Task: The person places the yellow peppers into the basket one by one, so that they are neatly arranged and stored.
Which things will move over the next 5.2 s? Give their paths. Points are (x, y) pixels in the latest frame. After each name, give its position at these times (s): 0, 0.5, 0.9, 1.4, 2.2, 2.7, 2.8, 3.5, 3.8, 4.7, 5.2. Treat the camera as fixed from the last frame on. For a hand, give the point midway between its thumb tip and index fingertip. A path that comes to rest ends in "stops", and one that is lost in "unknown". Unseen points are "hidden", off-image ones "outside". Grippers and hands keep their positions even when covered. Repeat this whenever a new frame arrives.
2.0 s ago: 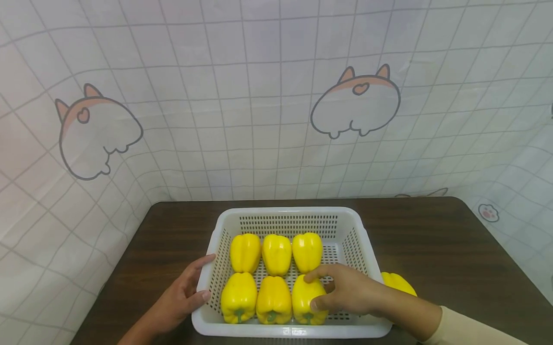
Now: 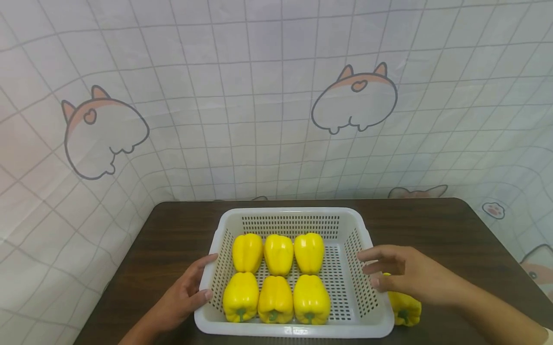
yellow bell pepper: (403, 301) (403, 301) (403, 301) (403, 301) (401, 298) (403, 296) (403, 294) (400, 295) (404, 287) (396, 252) (368, 253)
right hand: (360, 265) (385, 259) (397, 268) (397, 280) (396, 284) (398, 283) (400, 282) (393, 280) (398, 273) (396, 242) (368, 243)

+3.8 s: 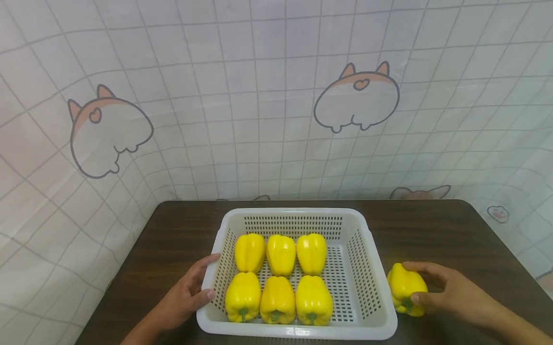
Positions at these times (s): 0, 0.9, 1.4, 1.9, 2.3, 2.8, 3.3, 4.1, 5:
yellow bell pepper: (407, 289) (400, 254) (371, 254) (358, 256) (353, 256) (345, 257) (342, 260) (352, 261) (342, 270)
right hand: (401, 274) (399, 244) (371, 244) (358, 248) (353, 248) (343, 251) (340, 255) (349, 256) (337, 265)

